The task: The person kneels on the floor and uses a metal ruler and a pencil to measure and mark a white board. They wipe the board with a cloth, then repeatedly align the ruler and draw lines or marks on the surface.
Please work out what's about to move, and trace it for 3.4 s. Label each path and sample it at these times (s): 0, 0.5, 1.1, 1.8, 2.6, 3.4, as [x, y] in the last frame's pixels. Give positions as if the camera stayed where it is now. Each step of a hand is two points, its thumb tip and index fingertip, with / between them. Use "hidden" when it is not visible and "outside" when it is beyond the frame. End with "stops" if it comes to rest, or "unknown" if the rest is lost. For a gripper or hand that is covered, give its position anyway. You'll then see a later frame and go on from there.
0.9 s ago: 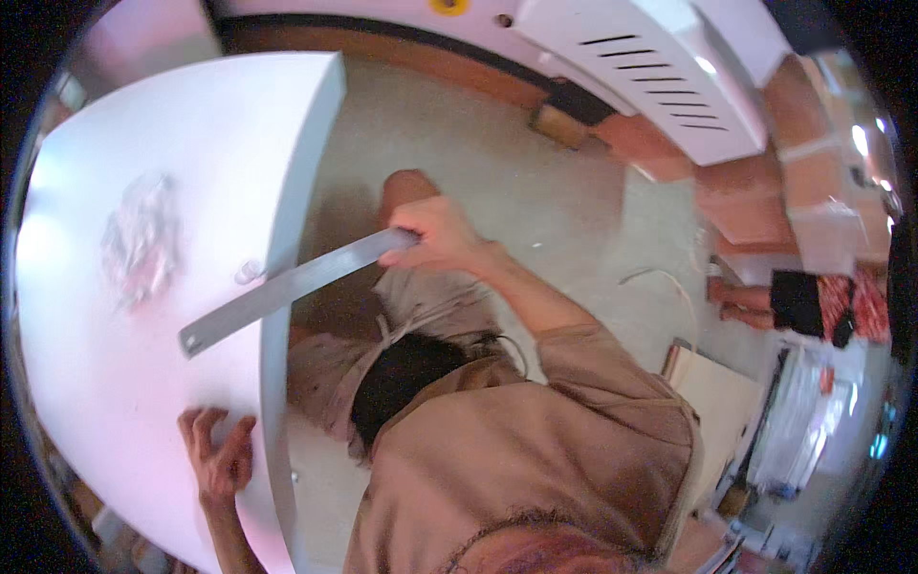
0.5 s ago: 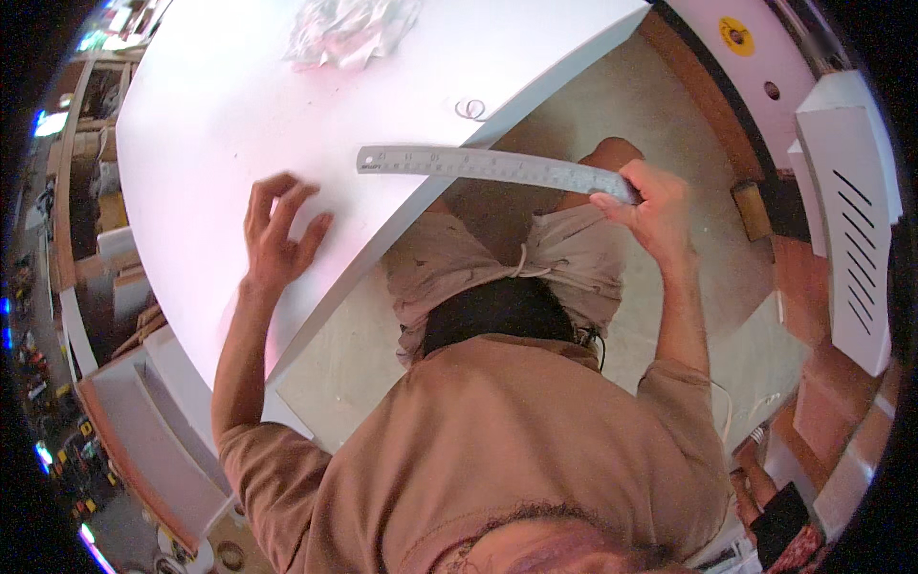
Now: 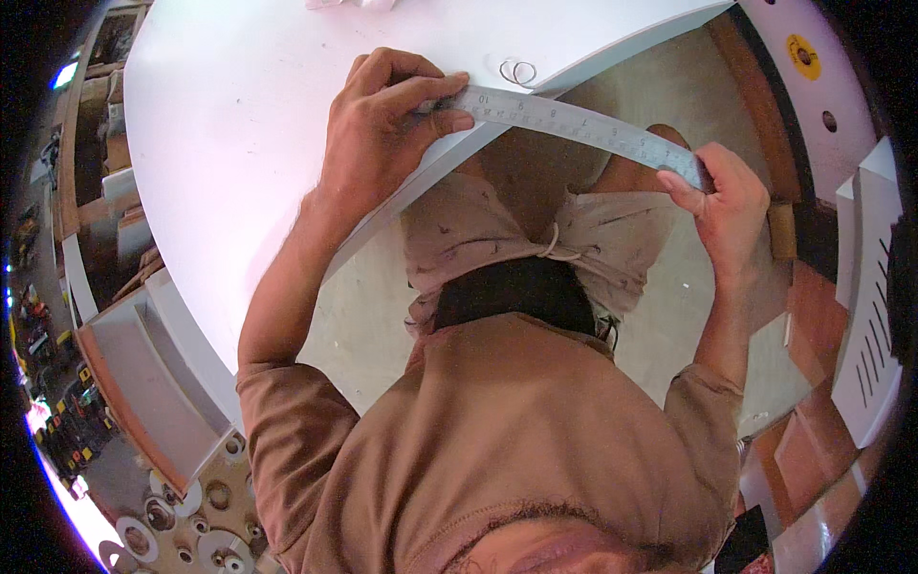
metal ruler: [568, 121] [568, 146] [571, 118] [557, 93] [571, 71] [607, 99]
left hand: [460, 123]/[463, 84] [464, 154]/[471, 115] [469, 124]/[468, 89] [456, 113]/[452, 83] [454, 96]/[451, 68] [502, 99]/[510, 69]
right hand: [655, 181]/[695, 171] [664, 181]/[711, 160] [665, 166]/[715, 156] [670, 121]/[718, 128] [661, 96]/[709, 101] [700, 130]/[747, 137]

